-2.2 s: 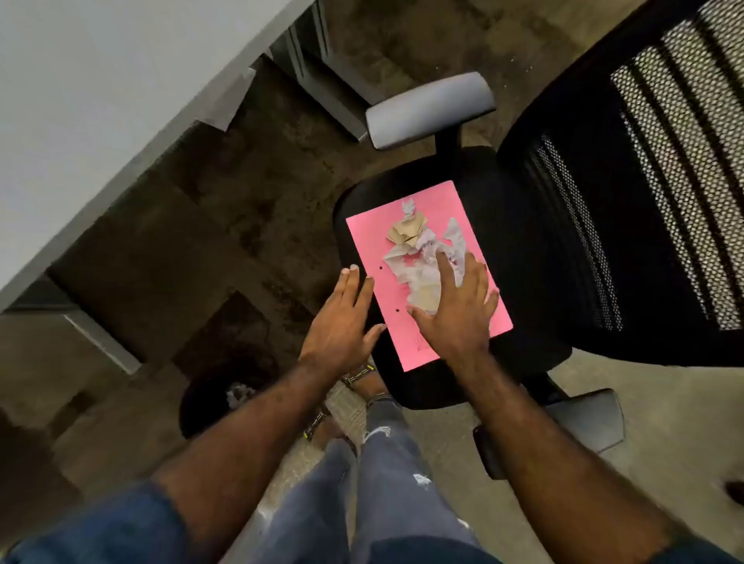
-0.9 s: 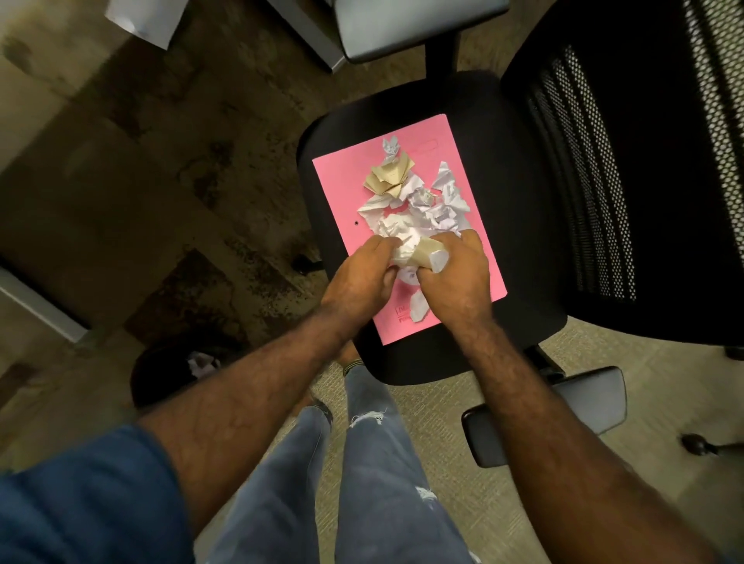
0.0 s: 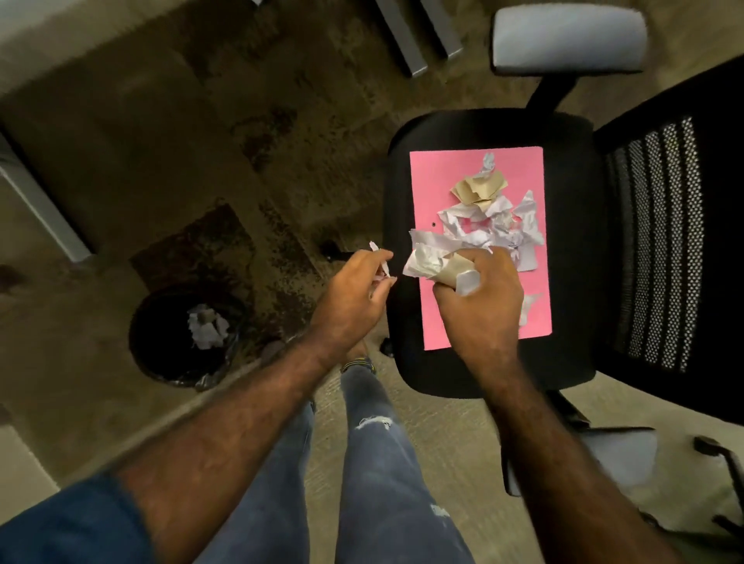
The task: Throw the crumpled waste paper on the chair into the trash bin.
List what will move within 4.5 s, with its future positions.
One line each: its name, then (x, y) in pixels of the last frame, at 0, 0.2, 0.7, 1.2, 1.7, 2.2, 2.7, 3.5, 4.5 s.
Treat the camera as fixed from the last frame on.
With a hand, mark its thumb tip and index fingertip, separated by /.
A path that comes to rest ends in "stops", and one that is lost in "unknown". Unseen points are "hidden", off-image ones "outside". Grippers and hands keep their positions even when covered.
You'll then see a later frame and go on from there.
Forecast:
crumpled white and cream paper bunch: (442, 261) (386, 264) (253, 295) (184, 335) (144, 350) (141, 347) hidden hidden hidden
thin white paper scrap: (380, 259) (333, 267) (222, 311) (166, 356) (135, 374) hidden hidden hidden hidden
left hand: (390, 279)/(389, 254) (344, 286)/(341, 263) (237, 320)/(224, 302) (177, 367)/(163, 348) (157, 390)/(143, 364) (165, 381)/(145, 356) (215, 348)/(201, 319) (354, 269)/(349, 244) (491, 330)/(493, 267)
right hand: (440, 275)/(453, 256) (387, 281)/(395, 266) (265, 311)/(261, 296) (202, 348)/(191, 331) (161, 363)/(145, 341) (169, 352)/(163, 320) (224, 324)/(225, 287) (361, 267)/(380, 221) (494, 269)/(548, 207)

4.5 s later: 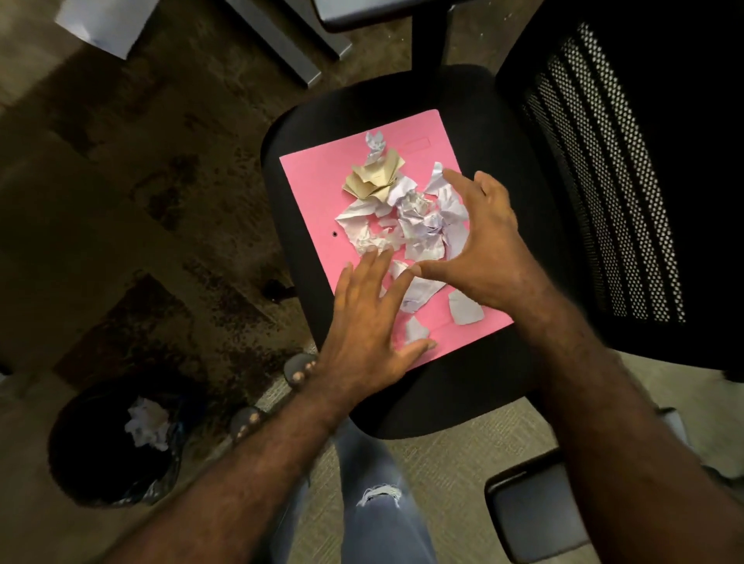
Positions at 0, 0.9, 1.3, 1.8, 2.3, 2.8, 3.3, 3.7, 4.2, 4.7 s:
crumpled white paper bunch: (430, 233) (416, 276) (411, 277) (429, 277) (418, 259) (291, 273) (98, 372) (19, 458) (9, 506) (8, 509)
left hand: (434, 341)/(410, 263) (389, 317)/(391, 296) (377, 311)/(380, 291) (357, 315)/(368, 293) (325, 306)/(330, 291) (236, 321)/(238, 307) (97, 404)/(91, 381) (37, 491)/(27, 469) (29, 532)/(27, 513) (33, 530)/(22, 506)
right hand: (409, 266)/(447, 170) (399, 321)/(406, 239) (397, 291)/(409, 248) (418, 280)/(430, 252) (394, 265)/(408, 242) (268, 277)/(273, 256) (82, 379)/(70, 358) (18, 459)/(6, 442) (10, 501)/(8, 477) (15, 503)/(32, 477)

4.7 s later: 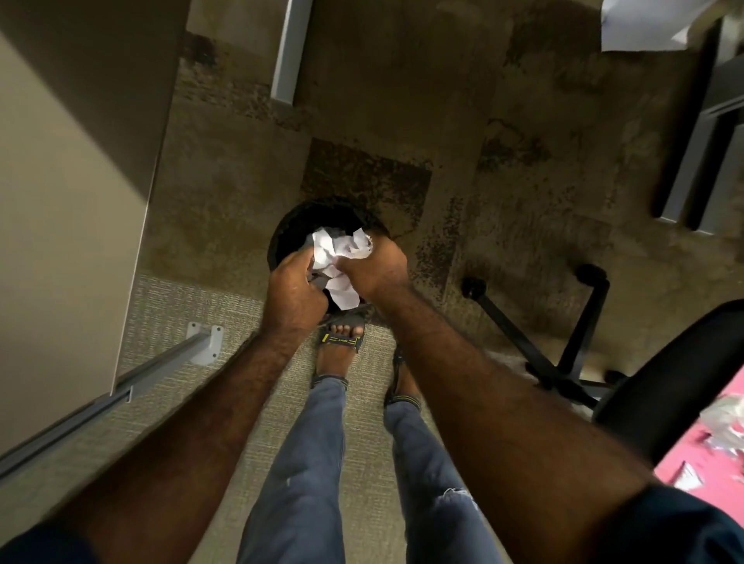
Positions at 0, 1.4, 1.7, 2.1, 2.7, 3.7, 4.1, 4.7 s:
crumpled white paper bunch: (338, 258) (416, 297) hidden hidden hidden hidden hidden hidden
small white paper piece: (730, 563) (730, 563) (730, 563) (730, 563) hidden (697, 511) (677, 464) (556, 369)
small white paper scraps: (679, 528) (679, 528) (679, 528) (679, 528) (679, 528) (683, 528) (658, 470) (523, 358)
left hand: (319, 283)/(323, 255) (501, 351)/(529, 322) (575, 386)/(604, 365) (651, 436)/(684, 423) (708, 552)/(727, 502) (664, 508)/(691, 517) (637, 454)/(662, 460) (501, 360)/(528, 353)
right hand: (340, 258)/(353, 250) (573, 332)/(588, 311) (652, 385)/(666, 364) outside outside (701, 527)/(707, 519) (686, 478)/(685, 473) (563, 381)/(564, 381)

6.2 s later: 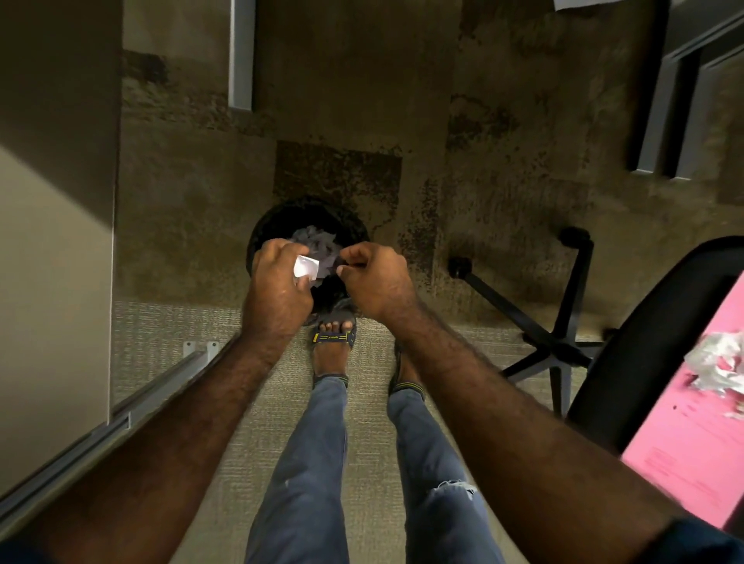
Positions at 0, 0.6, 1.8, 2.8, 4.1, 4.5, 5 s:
crumpled white and tan paper bunch: (717, 362) (717, 362) (717, 362) (706, 347) (672, 332) (623, 302) (477, 267)
left hand: (301, 283)/(304, 255) (348, 290)/(351, 260) (646, 332)/(648, 308) (712, 385)/(735, 348) (684, 345)/(705, 346) (611, 328)/(654, 321) (447, 302)/(487, 283)
right hand: (345, 269)/(342, 259) (403, 276)/(404, 266) (694, 353)/(720, 320) outside outside (726, 343)/(728, 328) (542, 287)/(542, 275)

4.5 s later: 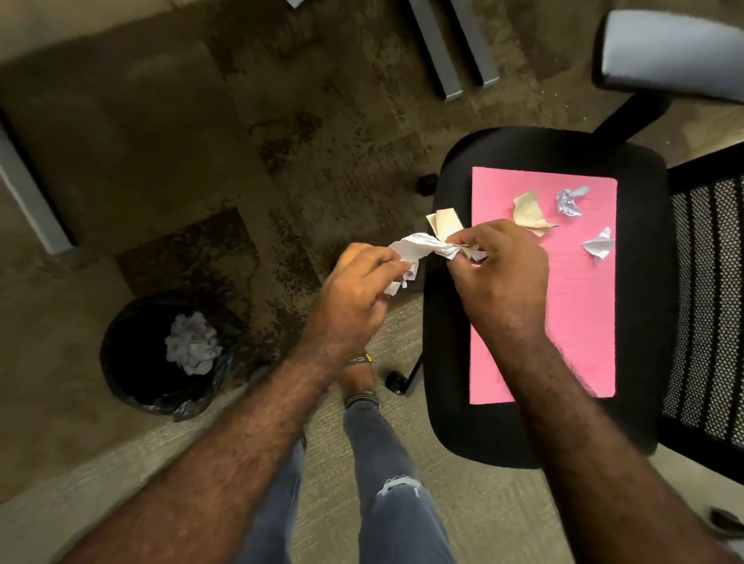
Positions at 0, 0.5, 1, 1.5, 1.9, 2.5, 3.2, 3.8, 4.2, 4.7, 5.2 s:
crumpled white and tan paper bunch: (423, 244) (290, 285) (201, 343) (174, 346) (177, 357) (185, 335) stops
tiny twisted paper scrap: hidden (334, 302) (336, 313) (338, 325) (338, 325) (338, 325) (338, 325) (338, 325) (357, 320) (340, 325) (337, 323)
left hand: (371, 292)/(399, 266) (207, 355)/(228, 320) (108, 432)/(118, 393) (92, 424)/(97, 385) (119, 394)/(103, 376) (175, 374)/(154, 357) (236, 341)/(221, 324) (259, 339)/(246, 325) (261, 343)/(250, 330) stops
right hand: (459, 254)/(454, 240) (267, 300)/(261, 289) (143, 371)/(134, 361) (108, 378)/(103, 364) (109, 369)/(92, 346) (241, 336)/(232, 316) (346, 334)/(345, 324) (356, 332)/(354, 323) (367, 330)/(369, 318) (348, 328)/(349, 320) (344, 322)/(344, 320)

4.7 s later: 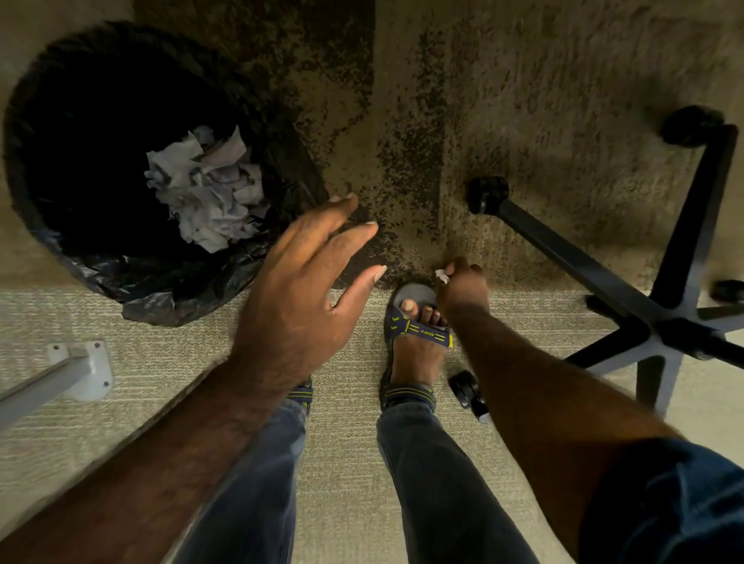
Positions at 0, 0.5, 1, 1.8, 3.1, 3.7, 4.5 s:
tiny twisted paper scrap: (442, 276) (442, 271) (445, 259) (393, 188) hidden hidden hidden
left hand: (370, 261)/(357, 226) (362, 264)/(348, 231) (372, 234)/(353, 189) (7, 144)/outside unknown
right hand: (447, 284)/(451, 274) (449, 275)/(448, 272) (454, 264)/(452, 258) (395, 201)/(402, 190) (210, 148)/(201, 55) outside unknown

